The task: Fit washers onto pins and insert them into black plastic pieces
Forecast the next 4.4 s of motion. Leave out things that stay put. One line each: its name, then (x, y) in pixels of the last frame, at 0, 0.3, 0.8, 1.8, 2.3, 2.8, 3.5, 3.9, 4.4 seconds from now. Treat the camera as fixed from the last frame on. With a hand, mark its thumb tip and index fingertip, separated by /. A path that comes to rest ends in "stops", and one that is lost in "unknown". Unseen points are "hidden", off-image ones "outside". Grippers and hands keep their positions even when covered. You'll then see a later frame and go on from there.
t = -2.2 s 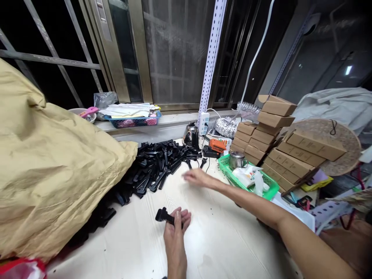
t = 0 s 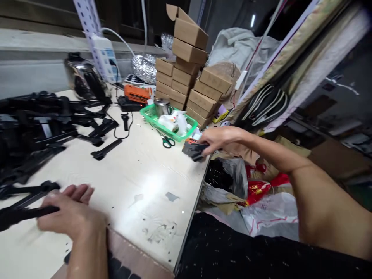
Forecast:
bunch of black plastic pieces: (26, 215) (75, 185) (68, 188) (74, 197) (63, 196) (35, 205) hidden hidden hidden
black plastic piece: (107, 150) (107, 150) (97, 156) (97, 175) (75, 182) hidden hidden hidden hidden
left hand: (57, 194)/(60, 192) (101, 176)/(106, 170) (92, 181)/(92, 182) (77, 191)/(69, 187) (90, 182)/(91, 186) (60, 189)/(63, 186) unknown
right hand: (200, 156)/(204, 151) (173, 156)/(183, 155) (111, 150)/(105, 153) (98, 163)/(102, 166) (64, 160)/(75, 164) unknown

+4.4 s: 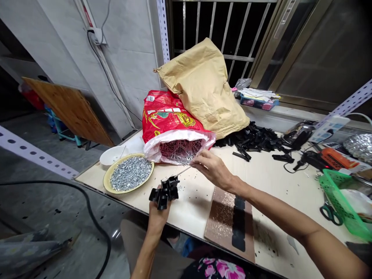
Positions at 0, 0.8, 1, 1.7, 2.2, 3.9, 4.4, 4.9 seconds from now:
bunch of black plastic pieces: (164, 192) (164, 184) (166, 184) (171, 182) (171, 177) (173, 175) (184, 168) (176, 162)
thin metal pin: (184, 170) (169, 168) (172, 169) hidden hidden hidden hidden hidden
left hand: (173, 193)/(166, 187) (180, 185)/(178, 181) (180, 186)/(176, 182) (180, 186)/(177, 181) (182, 179)/(177, 177) (179, 180)/(176, 181) (188, 174)/(185, 173) (180, 169)/(176, 167)

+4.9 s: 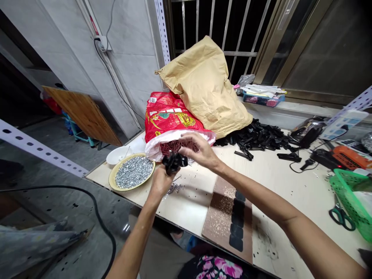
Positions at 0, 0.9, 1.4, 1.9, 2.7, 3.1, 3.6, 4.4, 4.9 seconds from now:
bunch of black plastic pieces: (174, 163) (165, 167) (179, 166) (169, 166) (168, 165) (176, 162) (184, 161) (198, 155) (197, 156)
left hand: (178, 170)/(174, 167) (178, 173)/(174, 173) (192, 174)/(187, 174) (184, 171)/(180, 172) (180, 169)/(177, 168) (188, 167)/(184, 166) (197, 167)/(193, 167) (204, 159)/(200, 155) (204, 157)/(200, 152)
right hand: (181, 150)/(181, 143) (191, 151)/(193, 139) (187, 151)/(189, 141) (186, 149)/(185, 146) (190, 136)/(187, 135) (189, 141)/(184, 139) (193, 154)/(185, 149) (203, 153)/(202, 151) (206, 157)/(206, 154)

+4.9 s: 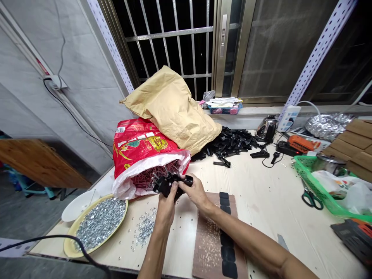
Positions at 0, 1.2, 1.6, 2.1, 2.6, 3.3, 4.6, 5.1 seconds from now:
bunch of black plastic pieces: (171, 184) (182, 179) (182, 184) (163, 190) (160, 194) (194, 174) (216, 172) (216, 172)
left hand: (177, 184)/(175, 177) (188, 182)/(187, 179) (191, 195)/(188, 195) (179, 183)/(174, 185) (175, 185)/(171, 191) (202, 181)/(199, 170) (212, 222)/(223, 209) (164, 212)/(166, 214)
right hand: (179, 182)/(180, 178) (190, 175)/(186, 175) (184, 188)/(184, 182) (202, 171)/(206, 162) (197, 175)/(199, 167) (201, 166)/(198, 166) (214, 192)/(208, 191) (204, 202)/(202, 199)

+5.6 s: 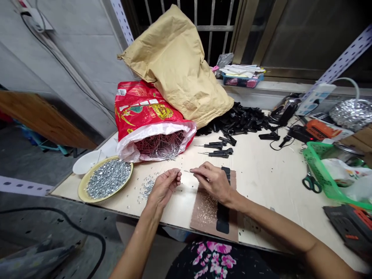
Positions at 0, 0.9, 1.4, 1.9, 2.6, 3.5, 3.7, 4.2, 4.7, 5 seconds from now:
black plastic piece with pin: (203, 176) (231, 179) (236, 182) (241, 184) (264, 195) (282, 195) hidden hidden hidden hidden
left hand: (179, 171)/(179, 172) (198, 172)/(196, 170) (204, 172)/(202, 171) (216, 173)/(213, 172) (213, 175)/(212, 169) (213, 176)/(211, 171) (213, 176)/(213, 172) (155, 176)/(157, 172) (151, 169)/(154, 171) (163, 165)/(162, 168)
right hand: (197, 175)/(191, 171) (207, 176)/(205, 174) (212, 175)/(210, 174) (222, 176)/(221, 178) (239, 192)/(238, 197) (254, 185)/(252, 186) (245, 171)/(243, 171) (207, 154)/(208, 155) (208, 154)/(207, 155) (209, 156)/(204, 155)

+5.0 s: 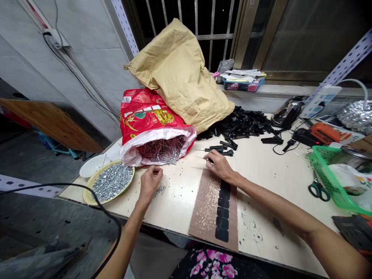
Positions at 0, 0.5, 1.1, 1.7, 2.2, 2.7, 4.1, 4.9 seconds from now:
black plastic piece with pin: (214, 161) (227, 177) (237, 181) (237, 181) (232, 183) (248, 189) (266, 195) hidden
left hand: (163, 170)/(163, 172) (194, 172)/(190, 169) (199, 174)/(196, 171) (203, 173)/(200, 171) (207, 176)/(204, 173) (221, 176)/(216, 174) (213, 177)/(204, 167) (196, 183)/(197, 179)
right hand: (209, 161)/(203, 160) (204, 175)/(199, 171) (207, 176)/(206, 176) (209, 177)/(208, 175) (212, 176)/(213, 182) (223, 178)/(223, 179) (236, 197)/(235, 206) (217, 157)/(216, 157)

